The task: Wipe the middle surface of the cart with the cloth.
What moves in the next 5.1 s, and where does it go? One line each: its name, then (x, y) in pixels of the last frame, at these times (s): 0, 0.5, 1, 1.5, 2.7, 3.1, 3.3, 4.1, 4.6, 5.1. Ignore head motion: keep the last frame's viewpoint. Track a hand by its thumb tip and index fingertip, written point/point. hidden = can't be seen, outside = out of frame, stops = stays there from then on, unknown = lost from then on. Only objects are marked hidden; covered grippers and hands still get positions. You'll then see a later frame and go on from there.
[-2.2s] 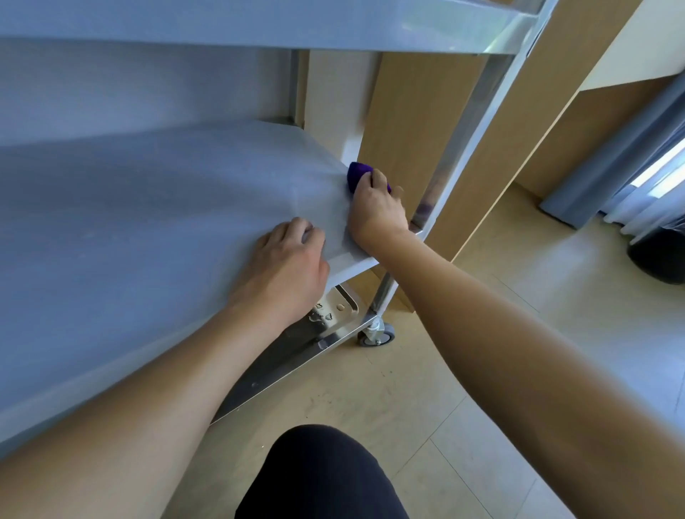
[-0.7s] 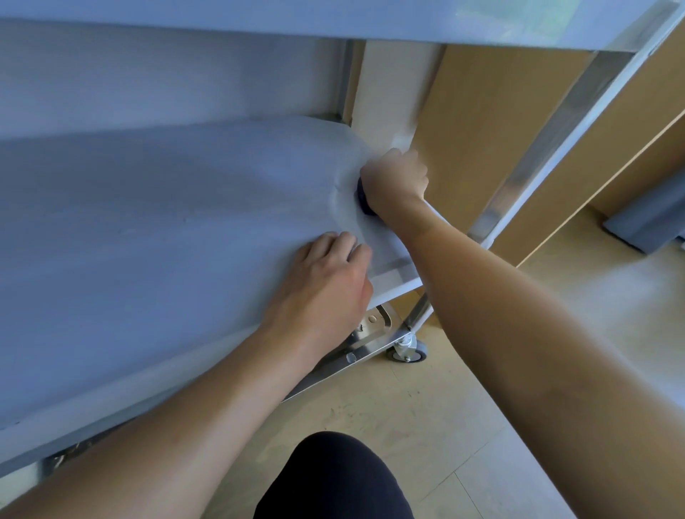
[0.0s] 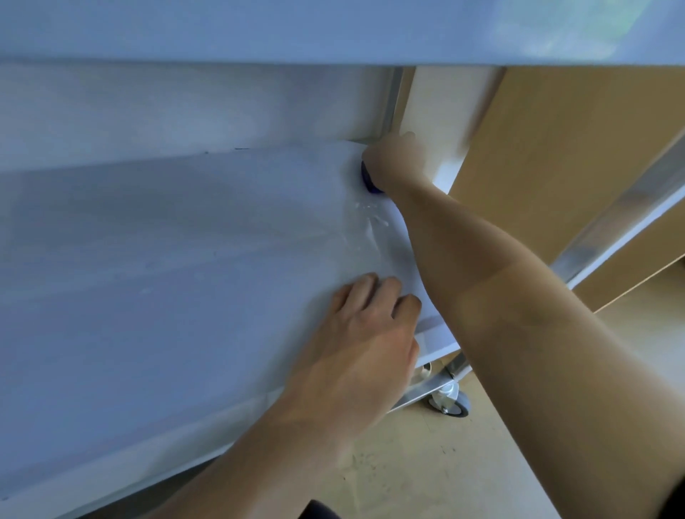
purple cloth: (369, 178) (407, 230) (434, 205) (272, 206) (273, 161) (365, 152) (293, 169) (306, 223) (272, 221) (253, 204)
left hand: (400, 329)/(400, 320) (400, 326)/(399, 314) (384, 307)/(384, 300) (304, 312)/(320, 300) (309, 320)/(325, 305) (310, 318)/(326, 304) (309, 319)/(323, 304) (285, 318)/(295, 318) (21, 378)/(60, 344) (22, 361)/(67, 330)
right hand: (384, 152)/(394, 148) (419, 193)/(440, 188) (416, 225)/(438, 209) (298, 224)/(282, 192) (295, 173)/(278, 151) (383, 166)/(374, 145) (320, 185)/(300, 160) (336, 239)/(316, 212) (277, 253)/(276, 213) (272, 232)/(269, 201)

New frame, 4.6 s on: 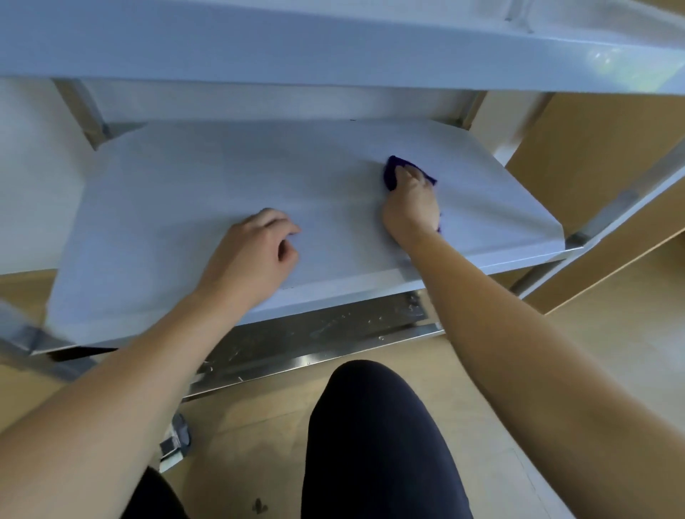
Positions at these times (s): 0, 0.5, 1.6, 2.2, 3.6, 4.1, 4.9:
purple cloth: (400, 172) (382, 160) (319, 146) (270, 137) (260, 166) (291, 177) (285, 161)
right hand: (404, 194)/(400, 167) (396, 181)/(391, 160) (333, 154)/(323, 135) (285, 145)/(273, 128) (290, 179)/(268, 158) (320, 194)/(299, 170) (302, 177)/(288, 154)

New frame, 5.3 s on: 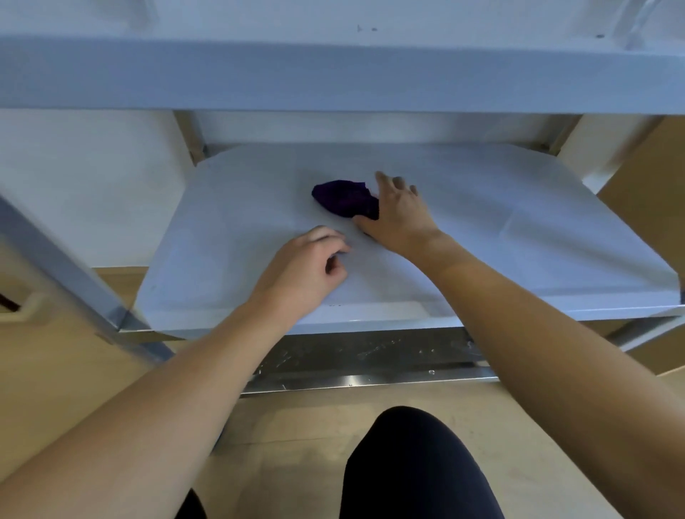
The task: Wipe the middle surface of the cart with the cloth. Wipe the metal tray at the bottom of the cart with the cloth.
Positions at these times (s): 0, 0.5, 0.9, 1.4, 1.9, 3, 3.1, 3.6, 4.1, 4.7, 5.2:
purple cloth: (347, 199) (340, 215) (305, 276) (251, 370) (262, 379) (254, 342) (270, 326) (239, 332) (252, 330) (261, 338) (243, 371)
left hand: (336, 260)/(348, 249) (318, 246)/(324, 229) (292, 291)/(294, 256) (230, 396)/(234, 345) (244, 398)/(247, 365) (220, 390)/(221, 391) (221, 393)/(221, 396) (222, 408)/(226, 385) (215, 430)/(225, 387) stops
right hand: (360, 216)/(377, 185) (350, 230)/(364, 206) (318, 291)/(314, 256) (266, 374)/(266, 341) (270, 391)/(272, 362) (272, 345)/(248, 331) (283, 327)/(266, 309) (256, 336)/(247, 316) (275, 331)/(257, 317) (282, 349)/(265, 334) (269, 374)/(247, 365)

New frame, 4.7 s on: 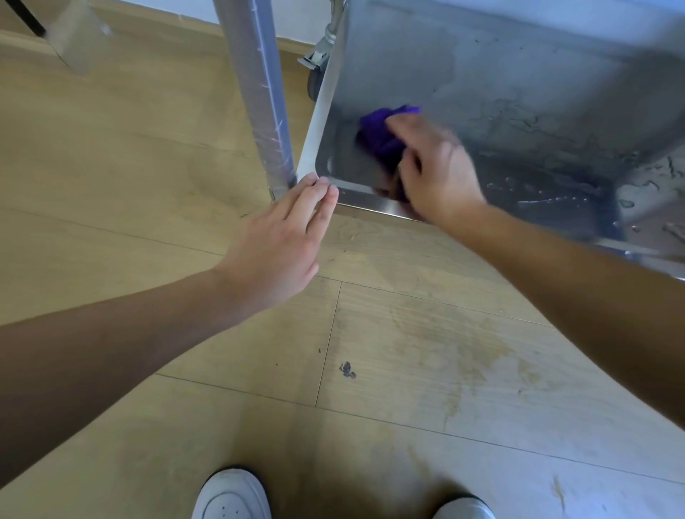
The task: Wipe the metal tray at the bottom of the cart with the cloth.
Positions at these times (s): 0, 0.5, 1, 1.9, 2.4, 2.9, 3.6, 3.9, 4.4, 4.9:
purple cloth: (386, 132) (355, 172) (403, 110) (315, 117) (387, 105) (441, 107) (404, 85) (451, 69) (509, 46) (531, 31)
left hand: (304, 245)/(324, 188) (305, 246)/(318, 195) (340, 192)/(342, 186) (338, 200)/(344, 185) (363, 176)/(353, 180) (400, 170)/(393, 174) (400, 171)/(394, 172) (397, 168)/(397, 161) (397, 150)/(396, 135) (398, 153)/(397, 136)
right hand: (417, 157)/(392, 129) (392, 187)/(361, 166) (435, 130)/(411, 101) (356, 134)/(319, 113) (420, 128)/(399, 97) (466, 136)/(451, 97) (439, 101)/(415, 72) (463, 95)/(459, 57) (508, 67)/(511, 49) (514, 55)/(514, 38)

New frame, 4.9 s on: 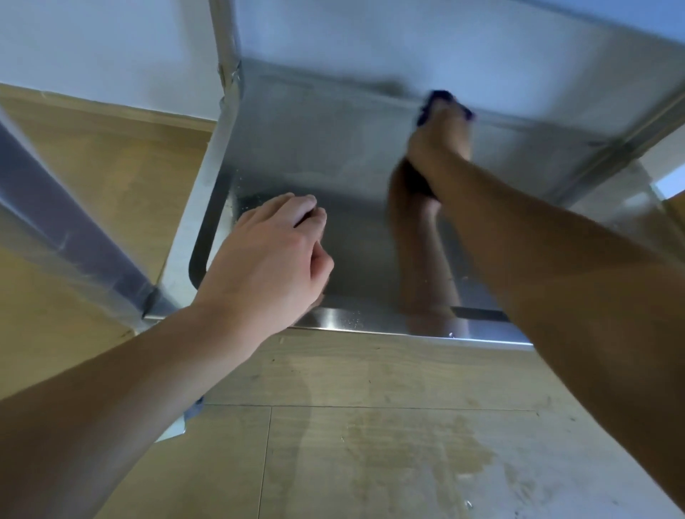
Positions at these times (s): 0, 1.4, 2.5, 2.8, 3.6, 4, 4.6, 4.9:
purple cloth: (439, 107) (332, 162) (539, 244) (610, 262) (598, 255) (667, 244) (650, 216) (550, 172)
left hand: (317, 246)/(315, 222) (323, 249)/(322, 216) (482, 315)/(469, 298) (545, 317)/(528, 299) (543, 314)/(537, 291) (504, 278)/(493, 260) (493, 281)/(485, 266) (493, 281)/(485, 266)
right hand: (427, 129)/(424, 113) (358, 189)/(341, 153) (570, 276)/(556, 236) (662, 284)/(639, 246) (634, 284)/(615, 245) (666, 269)/(663, 238) (668, 240)/(668, 213) (570, 196)/(556, 168)

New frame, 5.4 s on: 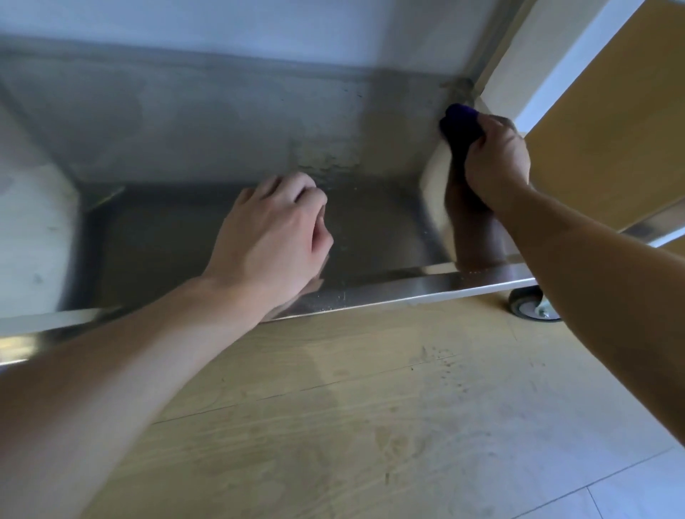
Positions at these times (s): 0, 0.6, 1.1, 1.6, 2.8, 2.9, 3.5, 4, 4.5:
purple cloth: (461, 125) (375, 118) (348, 82) (432, 126) (181, 193) (164, 193) (184, 248) (172, 239) (173, 227)
left hand: (318, 216)/(315, 213) (315, 221)/(315, 217) (316, 221)/(318, 219) (313, 223)/(317, 215) (58, 231)/(79, 237) (50, 234)/(81, 224) (136, 285)/(157, 211) (115, 268)/(68, 217) (86, 245)/(83, 214)
right hand: (487, 140)/(474, 121) (410, 129)/(390, 101) (365, 97)/(354, 71) (457, 141)/(445, 112) (168, 191)/(217, 174) (181, 227)/(220, 217) (254, 240)/(214, 222) (238, 255)/(251, 227) (231, 236)/(249, 213)

